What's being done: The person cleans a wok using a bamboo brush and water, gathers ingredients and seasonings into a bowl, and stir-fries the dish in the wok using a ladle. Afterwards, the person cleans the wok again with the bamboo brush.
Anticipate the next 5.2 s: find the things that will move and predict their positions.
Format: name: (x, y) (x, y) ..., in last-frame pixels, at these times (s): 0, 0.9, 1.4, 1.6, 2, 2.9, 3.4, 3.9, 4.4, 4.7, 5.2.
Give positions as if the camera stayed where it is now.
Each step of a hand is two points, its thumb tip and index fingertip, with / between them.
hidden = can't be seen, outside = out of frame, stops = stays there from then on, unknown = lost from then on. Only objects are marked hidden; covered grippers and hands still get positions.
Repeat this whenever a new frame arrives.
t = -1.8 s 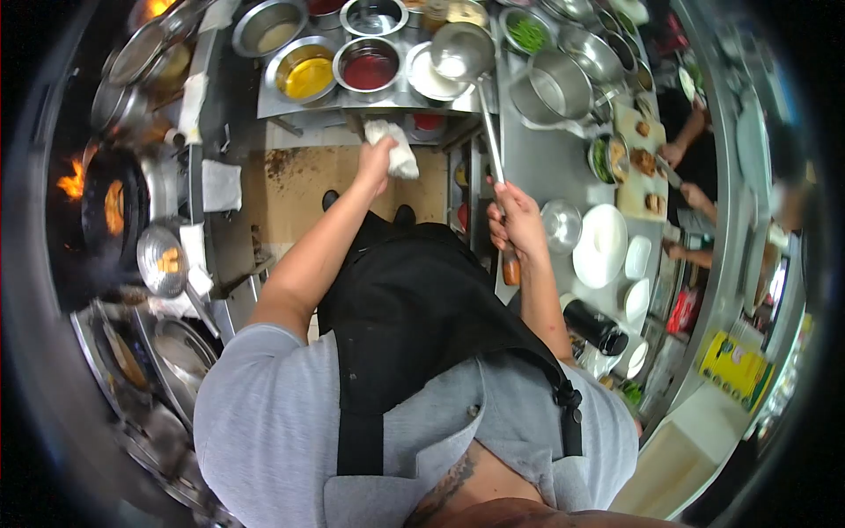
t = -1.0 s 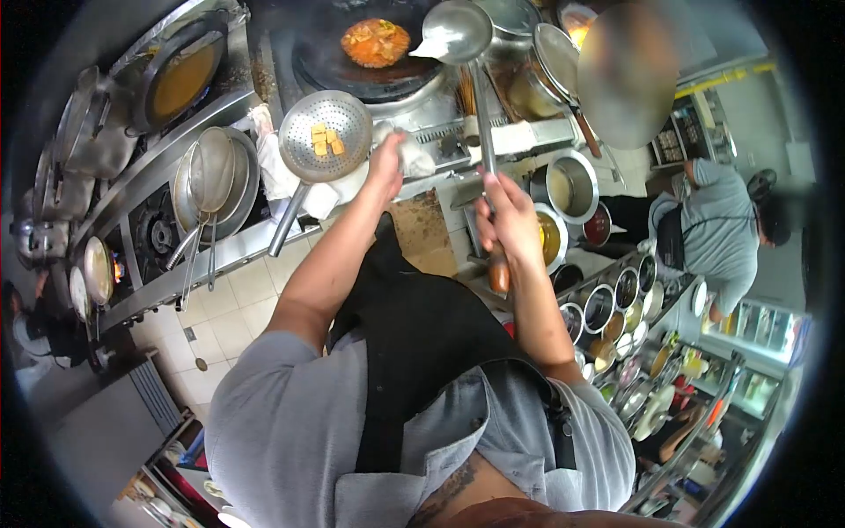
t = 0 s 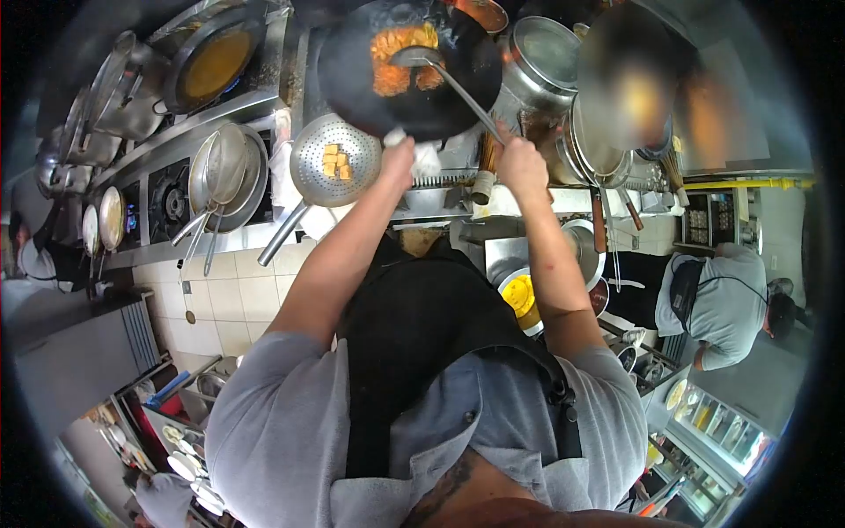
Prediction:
long steel ladle with wooden grip: (456, 86) (469, 97) (473, 120) (466, 116) (460, 107) (463, 121) (467, 93) (469, 116) (459, 98) (444, 112) (444, 125)
white cloth: (419, 154) (423, 175) (419, 135) (426, 141) (419, 151) (416, 138) (417, 187) (421, 142) (416, 176) (419, 138) (420, 150)
large black wok: (409, 70) (407, 86) (410, 67) (409, 75) (412, 73) (408, 72) (408, 89) (410, 72) (409, 82) (408, 72) (406, 81)
left hand: (412, 143)/(415, 146) (413, 152)/(419, 153) (413, 121)/(421, 118) (417, 124)/(423, 121) (411, 140)/(417, 142) (408, 122)/(415, 120) (408, 161)/(411, 158) (408, 120)/(417, 117) (406, 155)/(409, 152) (409, 122)/(416, 122) (408, 129)/(414, 129)
right hand: (500, 146)/(502, 128) (515, 169)/(517, 147) (526, 176)/(524, 161) (520, 168)/(520, 159) (516, 173)/(514, 155) (515, 170)/(513, 157) (507, 159)/(509, 140) (524, 163)/(525, 165) (504, 167)/(505, 147) (490, 159)/(493, 149) (495, 176)/(497, 162)

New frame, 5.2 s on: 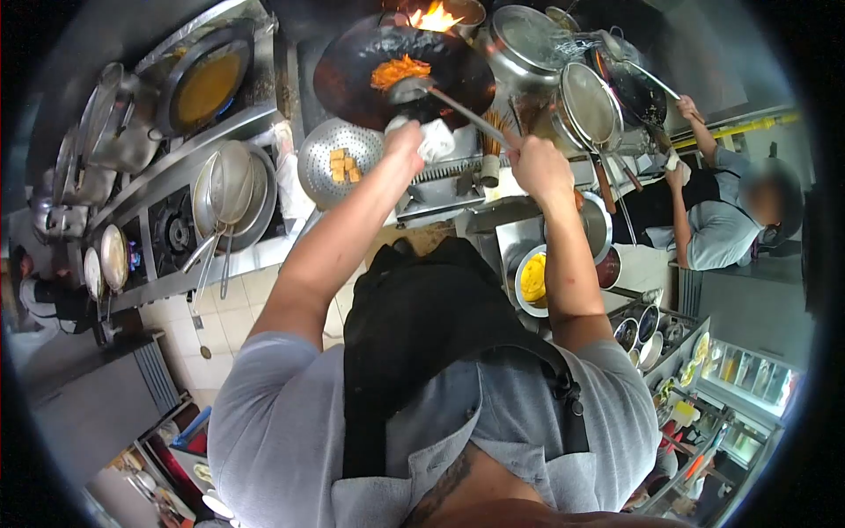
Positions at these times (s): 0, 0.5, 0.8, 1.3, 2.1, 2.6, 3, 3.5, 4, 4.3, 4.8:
long steel ladle with wooden grip: (457, 107) (456, 107) (447, 93) (460, 117) (450, 106) (480, 99) (428, 92) (475, 208) (541, 335) (475, 297) (419, 349)
white cloth: (430, 139) (424, 137) (423, 137) (427, 134) (429, 134) (423, 126) (409, 137) (422, 231) (416, 293) (418, 264) (347, 327)
large black wok: (404, 78) (402, 72) (400, 72) (404, 72) (404, 79) (407, 68) (424, 69) (448, 146) (468, 201) (497, 176) (452, 282)
left hand: (417, 120)/(421, 120) (412, 124)/(418, 126) (413, 124)/(416, 124) (413, 118)/(417, 117) (416, 117)/(421, 116) (410, 112)/(417, 113) (423, 142)/(425, 141) (415, 214)/(423, 214) (416, 273)/(421, 266) (423, 267)/(414, 231) (356, 313)/(362, 314)
right hand: (512, 148)/(510, 136) (509, 158)/(506, 142) (492, 134)/(493, 125) (513, 165)/(515, 157) (500, 147)/(501, 139) (499, 174)/(498, 177) (443, 135)/(435, 145) (509, 235)/(480, 238) (539, 382)/(527, 383) (450, 350)/(440, 347) (405, 418)/(396, 400)

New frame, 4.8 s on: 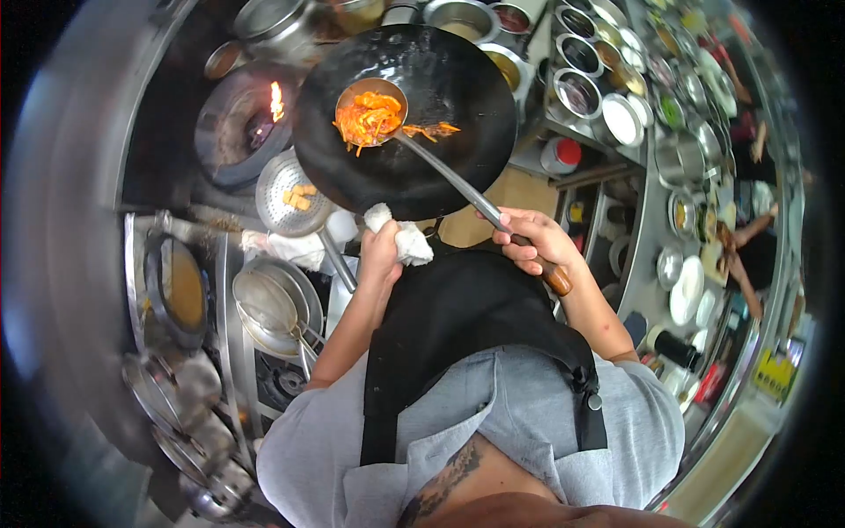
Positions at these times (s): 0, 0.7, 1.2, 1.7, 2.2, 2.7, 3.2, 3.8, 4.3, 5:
long steel ladle with wooden grip: (433, 162) (645, 257) (680, 254) (663, 263) (637, 269) (616, 299) (635, 282) (667, 290) (703, 335) (672, 327)
white cloth: (405, 239) (542, 253) (590, 263) (576, 254) (568, 249) (571, 258) (577, 261) (609, 267) (613, 258) (608, 249)
large black wok: (404, 121) (625, 185) (654, 206) (641, 189) (639, 208) (641, 232) (647, 244) (672, 240) (674, 239) (672, 229)
left hand: (396, 223)/(400, 218) (549, 237)/(552, 236) (597, 246)/(600, 249) (583, 235)/(587, 237) (578, 233)/(579, 236) (584, 244)/(584, 248) (592, 249)/(592, 253) (619, 253)/(619, 254) (623, 246)/(623, 251) (619, 235)/(618, 240)
right hand: (507, 216)/(485, 217) (620, 329)/(617, 304) (638, 336)/(660, 321) (617, 322)/(626, 312) (597, 328)/(603, 317) (576, 368)/(578, 353) (611, 348)/(605, 341) (648, 350)/(643, 333) (674, 390)/(676, 371) (637, 340)/(644, 343)

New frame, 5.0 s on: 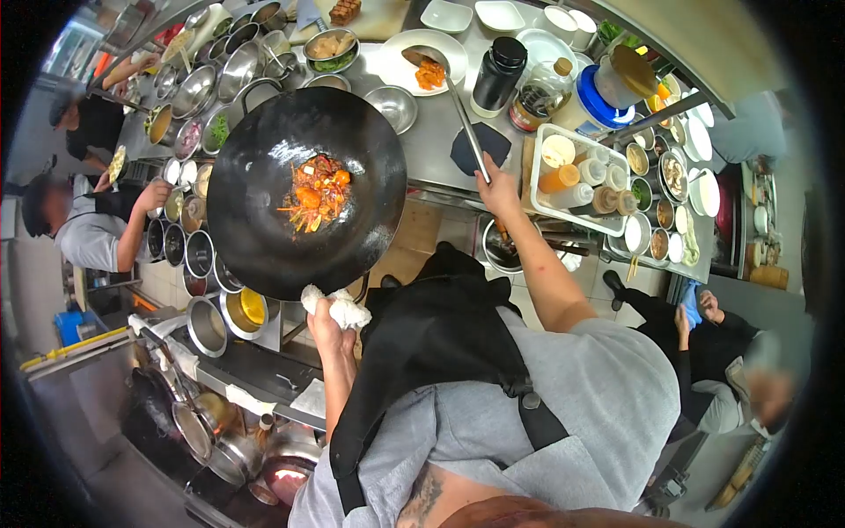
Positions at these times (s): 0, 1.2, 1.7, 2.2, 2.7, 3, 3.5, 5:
long steel ladle with wooden grip: (459, 108) (356, 229) (304, 258) (336, 243) (376, 226) (365, 241) (385, 223) (466, 105)
white cloth: (342, 309) (313, 289) (323, 292) (336, 296) (359, 270) (366, 270) (366, 287) (337, 282)
large black wok: (308, 193) (274, 199) (288, 203) (310, 191) (320, 169) (325, 175) (333, 177) (306, 175)
left hand: (324, 297)/(332, 293) (300, 274)/(301, 271) (312, 278)/(312, 278) (322, 280)/(326, 273) (342, 258)/(343, 251) (348, 258)/(350, 256) (350, 274)/(353, 268) (319, 269)/(324, 264)
right hand: (477, 172)/(485, 152) (398, 308)/(400, 288) (334, 314)/(335, 316) (401, 295)/(395, 298) (455, 292)/(443, 276) (454, 280)/(447, 286) (489, 254)/(464, 258) (477, 166)/(485, 148)

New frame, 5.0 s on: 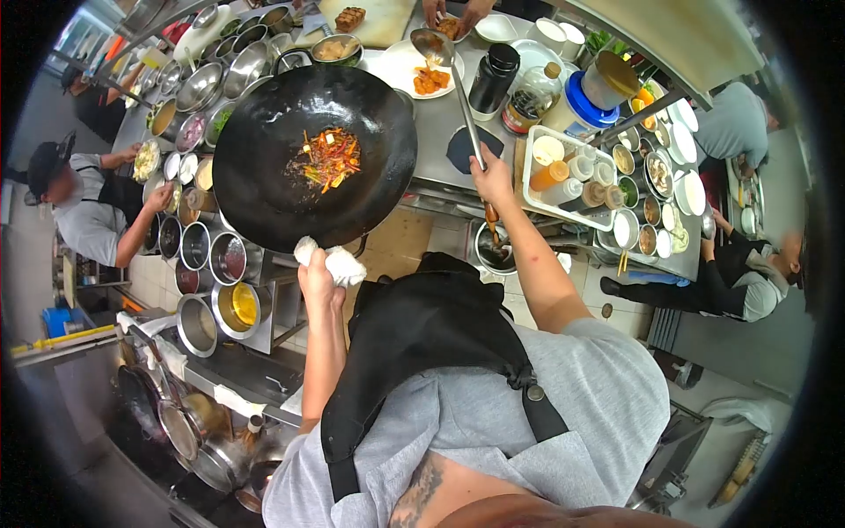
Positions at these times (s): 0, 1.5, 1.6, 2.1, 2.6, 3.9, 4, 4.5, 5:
long steel ladle with wooden grip: (463, 103) (301, 232) (298, 228) (447, 93) (462, 94) (472, 89) (453, 101) (384, 175) (390, 157)
white cloth: (338, 264) (336, 263) (333, 265) (331, 265) (345, 263) (365, 227) (369, 219) (379, 207) (367, 225)
large black wok: (314, 158) (314, 165) (315, 166) (312, 157) (319, 152) (337, 130) (337, 124) (351, 120) (340, 129)
left hand: (321, 250)/(326, 246) (323, 248)/(325, 243) (322, 250)/(323, 244) (316, 252)/(319, 245) (330, 250)/(334, 243) (348, 212)/(349, 208) (352, 205)/(353, 200) (363, 193)/(365, 189) (350, 209)/(352, 205)
right hand: (473, 158)/(480, 144) (364, 283)/(346, 278) (374, 275)/(351, 274) (489, 157)/(469, 153) (479, 157)/(484, 144) (498, 160)/(491, 148) (489, 166)/(482, 155) (456, 219)/(440, 222) (472, 196)/(456, 203)

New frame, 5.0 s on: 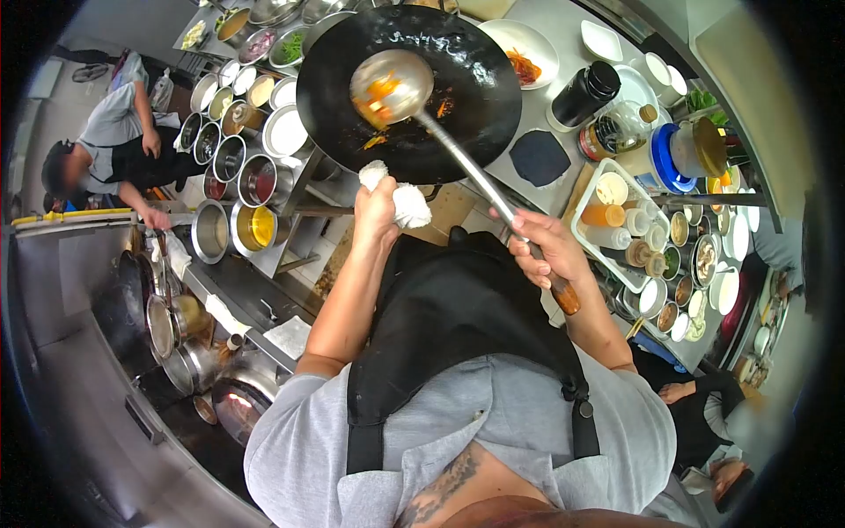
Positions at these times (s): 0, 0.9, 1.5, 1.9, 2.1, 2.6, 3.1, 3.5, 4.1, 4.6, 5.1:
long steel ladle with wooden grip: (450, 145) (415, 149) (568, 94) (547, 101) (540, 105) (540, 111) (456, 164) (190, 314) (196, 408) (180, 409) (180, 382)
white cloth: (404, 202) (408, 215) (382, 240) (358, 272) (340, 289) (286, 344) (254, 399) (257, 403) (286, 403) (279, 418) (262, 404)
large black wok: (408, 94) (414, 101) (384, 116) (350, 149) (326, 168) (249, 237) (196, 375) (242, 425) stops
left hand: (392, 180)/(395, 176) (397, 195)/(398, 192) (367, 222)/(374, 219) (344, 257)/(350, 252) (325, 275)/(332, 271) (270, 333)/(276, 329) (244, 404)/(243, 398) (253, 412)/(253, 409) (283, 409)/(286, 407) (276, 421)/(280, 419) (257, 412)/(258, 405)
right hand: (521, 221)/(502, 220) (502, 209)/(472, 207) (571, 168)/(563, 157) (544, 174)/(556, 160) (537, 174)/(550, 159) (527, 164)/(531, 161) (480, 225)/(466, 201) (239, 325)/(246, 315) (197, 400)/(197, 397) (187, 400)/(188, 398) (182, 381)/(181, 381)

